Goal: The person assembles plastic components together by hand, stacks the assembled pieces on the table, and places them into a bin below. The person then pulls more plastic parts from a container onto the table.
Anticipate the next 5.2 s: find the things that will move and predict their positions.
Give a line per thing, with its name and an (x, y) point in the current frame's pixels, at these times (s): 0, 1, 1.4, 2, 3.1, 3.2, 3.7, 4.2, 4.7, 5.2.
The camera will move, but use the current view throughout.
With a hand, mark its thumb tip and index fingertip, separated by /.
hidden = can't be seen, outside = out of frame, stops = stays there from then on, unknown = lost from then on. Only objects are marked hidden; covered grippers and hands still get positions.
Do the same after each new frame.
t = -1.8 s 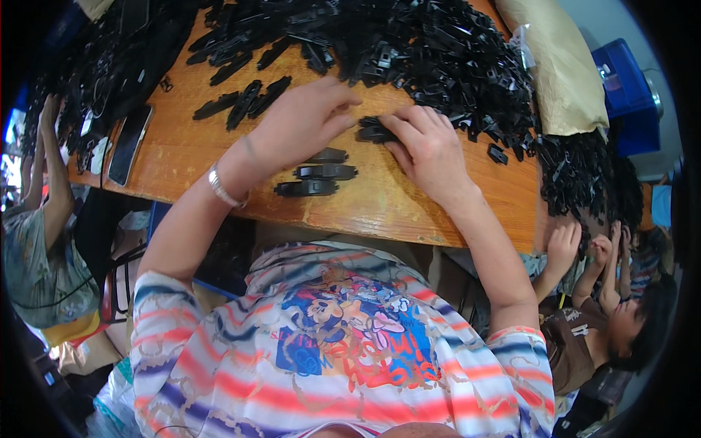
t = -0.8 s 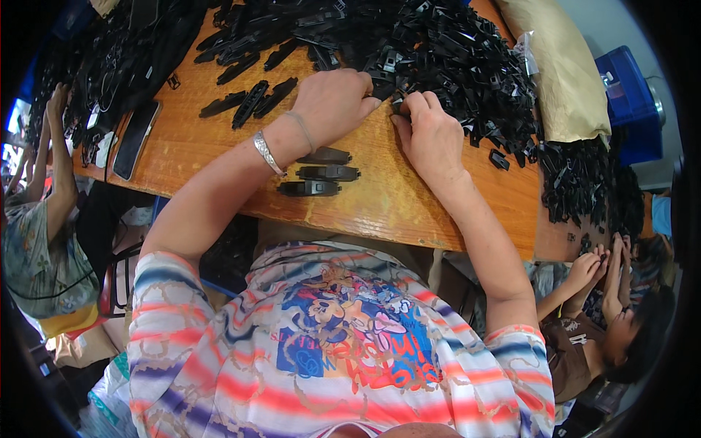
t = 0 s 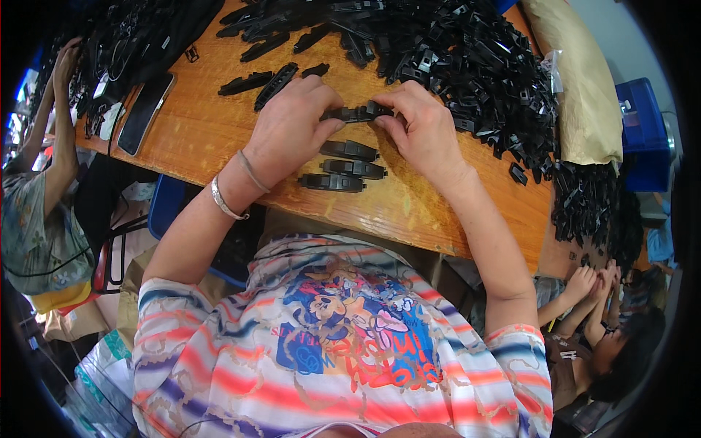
long black plastic piece: (350, 114) (354, 135) (354, 135) (354, 135) hidden hidden hidden hidden hidden hidden
long black plastic piece: (314, 71) (326, 75) (352, 73) (354, 105) hidden hidden hidden hidden hidden hidden
long black plastic piece: (276, 85) (276, 85) (276, 85) (276, 85) (276, 85) (276, 85) (276, 85) (280, 73) (337, 129) (326, 134)
small black plastic clip: hidden (425, 108) (420, 108) (404, 124) hidden hidden hidden hidden hidden hidden
small black plastic clip: hidden hidden hidden hidden hidden hidden (462, 123) (437, 123) (415, 112) (423, 103)
left hand: (334, 122)/(335, 106) (317, 83)/(312, 70) (336, 81)/(348, 60) (333, 105)/(335, 90) (372, 156)/(377, 113) (384, 185)/(395, 139) (213, 211)/(209, 192) (278, 88)/(271, 75) (312, 138)/(313, 131) (306, 141)/(306, 125)
right hand: (383, 120)/(379, 100) (421, 118)/(419, 98) (417, 121)/(417, 100) (407, 134)/(406, 118) (419, 110)/(415, 101) (440, 113)/(435, 103) (462, 131)/(460, 115) (436, 128)/(437, 117) (423, 125)/(428, 116) (422, 113)/(427, 97)

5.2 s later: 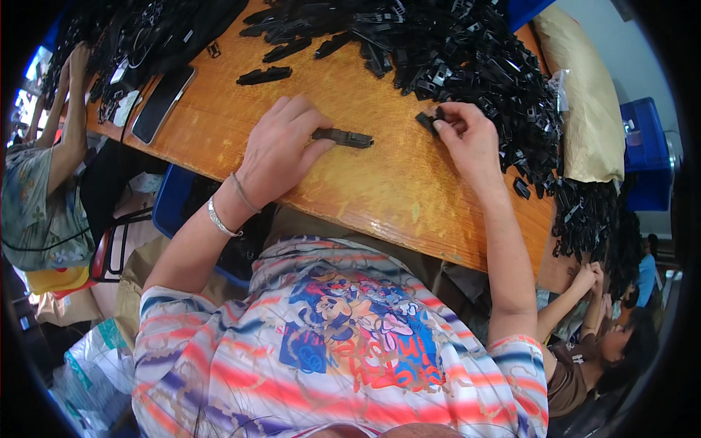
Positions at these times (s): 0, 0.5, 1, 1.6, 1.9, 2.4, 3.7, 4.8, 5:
long black plastic piece: (344, 138) (343, 137) (339, 135) (341, 180) stops
long black plastic piece: (264, 76) (264, 76) (264, 76) (280, 82) (323, 110) (317, 109) (340, 160) stops
long black plastic piece: hidden hidden hidden hidden hidden hidden (386, 102) (368, 116) (366, 117)
small black plastic clip: (436, 116) (375, 132) hidden hidden hidden hidden hidden hidden hidden
small black plastic clip: hidden hidden hidden (412, 117) (371, 116) (336, 107) hidden hidden hidden
small black plastic clip: hidden hidden hidden hidden hidden hidden (435, 106) (422, 119) (421, 120)
left hand: (323, 143)/(325, 127) (325, 144)/(326, 129) (328, 144)/(327, 129) (273, 93)/(269, 80) (311, 130)/(309, 117) (309, 120)/(304, 107) (383, 111)/(389, 97) (349, 122)/(352, 108) (348, 123)/(350, 108)
right hand: (434, 125)/(440, 110) (381, 143)/(377, 124) (355, 149)/(352, 133) (411, 128)/(415, 109) (372, 131)/(373, 114) (335, 118)/(331, 104) (429, 112)/(434, 101) (421, 144)/(432, 150) (420, 143)/(431, 136)

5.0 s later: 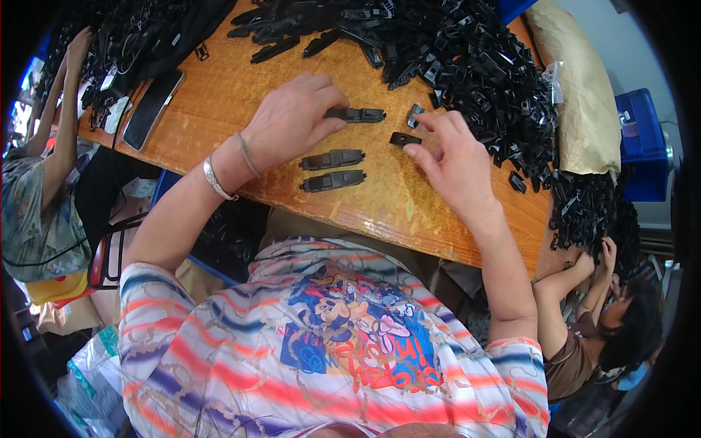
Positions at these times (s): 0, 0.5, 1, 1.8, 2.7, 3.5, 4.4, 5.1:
long black plastic piece: (357, 115) (354, 117) (356, 141) (364, 148) stops
long black plastic piece: hidden hidden hidden (380, 111) (374, 119) (371, 136) stops
long black plastic piece: hidden hidden hidden hidden hidden (388, 95) (376, 102) (373, 103)
small black plastic clip: (414, 116) (383, 116) hidden hidden hidden hidden hidden hidden
small black plastic clip: (404, 139) hidden hidden (412, 129) (390, 120) hidden hidden hidden
small black plastic clip: hidden hidden hidden hidden hidden (433, 112) (403, 118) (412, 107)
left hand: (339, 122)/(341, 106) (338, 123)/(339, 110) (349, 108)/(354, 96) (371, 115)/(373, 96) (356, 120)/(352, 106) (367, 103)/(380, 86) (387, 117)/(380, 110) (354, 103)/(354, 89)
right hand: (414, 140)/(424, 132) (389, 127)/(389, 110) (391, 149)/(388, 136) (409, 143)/(413, 121) (384, 128)/(387, 113) (441, 116)/(436, 105) (418, 119)/(413, 102) (412, 119)/(414, 103)

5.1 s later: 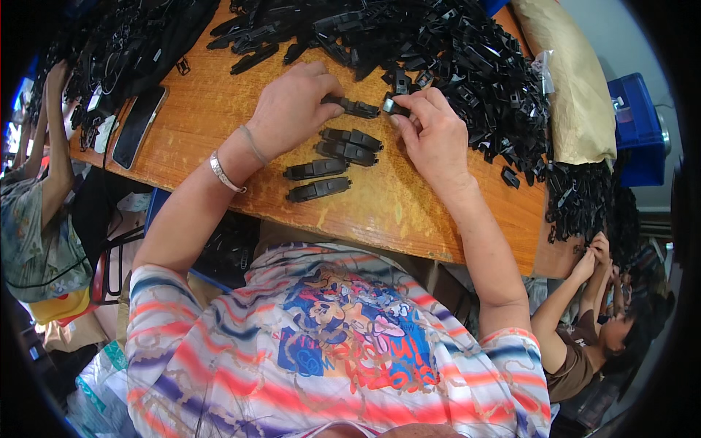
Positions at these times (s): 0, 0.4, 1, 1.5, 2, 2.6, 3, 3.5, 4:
long black plastic piece: (319, 189) (319, 189) (319, 189) (319, 189) (319, 189) (319, 189) (319, 189) (298, 195) hidden
long black plastic piece: (315, 169) (315, 169) (315, 169) (315, 169) (315, 169) (315, 169) (315, 169) (296, 178) hidden
long black plastic piece: (346, 152) (346, 152) (346, 152) (346, 152) (346, 152) (346, 152) (346, 152) (312, 165) hidden
long black plastic piece: (352, 138) (352, 138) (352, 138) (352, 138) (352, 138) (352, 138) (352, 138) (321, 151) hidden
long black plastic piece: (354, 107) (357, 113) (363, 130) (363, 130) (363, 130) (363, 130) (363, 130) (325, 139) hidden
long black plastic piece: hidden hidden hidden (354, 86) (348, 104) (362, 100) (362, 115) (307, 126) hidden
small black plastic clip: (395, 107) (374, 112) hidden hidden hidden hidden hidden hidden hidden
left hand: (336, 107)/(336, 93) (345, 118)/(345, 105) (370, 71)/(364, 57) (333, 90)/(328, 85) (334, 107)/(332, 96) (349, 105)/(346, 94) (336, 132)/(347, 84) (306, 210)/(311, 133) (184, 236)/(161, 207)
right hand: (396, 120)/(397, 103) (372, 122)/(372, 108) (399, 110)/(401, 94) (404, 118)/(402, 103) (396, 110)/(400, 93) (371, 112)/(371, 98) (384, 122)/(378, 97) (334, 180)/(320, 118) (200, 219)/(169, 189)

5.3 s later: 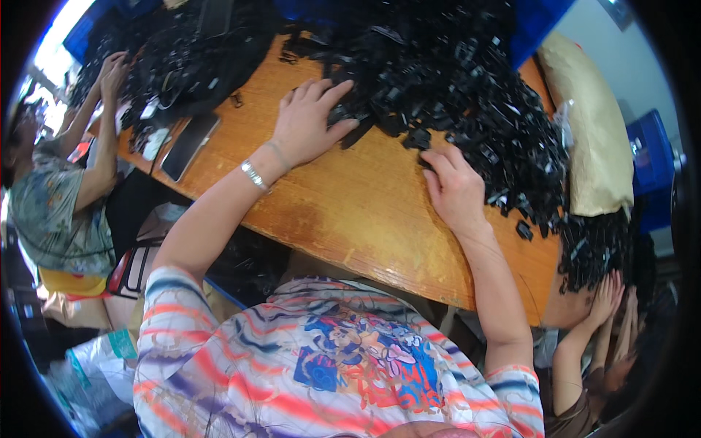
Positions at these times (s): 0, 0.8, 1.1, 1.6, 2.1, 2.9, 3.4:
left hand: (348, 122)/(348, 82) (377, 138)/(383, 103) (376, 138)/(382, 102) (374, 138)/(381, 102) (373, 137)/(380, 103) (370, 133)/(374, 107) (395, 153)/(402, 123)
right hand: (430, 172)/(426, 158) (451, 131)/(448, 115) (451, 143)/(446, 131) (413, 63)/(412, 52) (446, 119)/(438, 100) (427, 155)/(417, 140) (412, 151)/(420, 137)

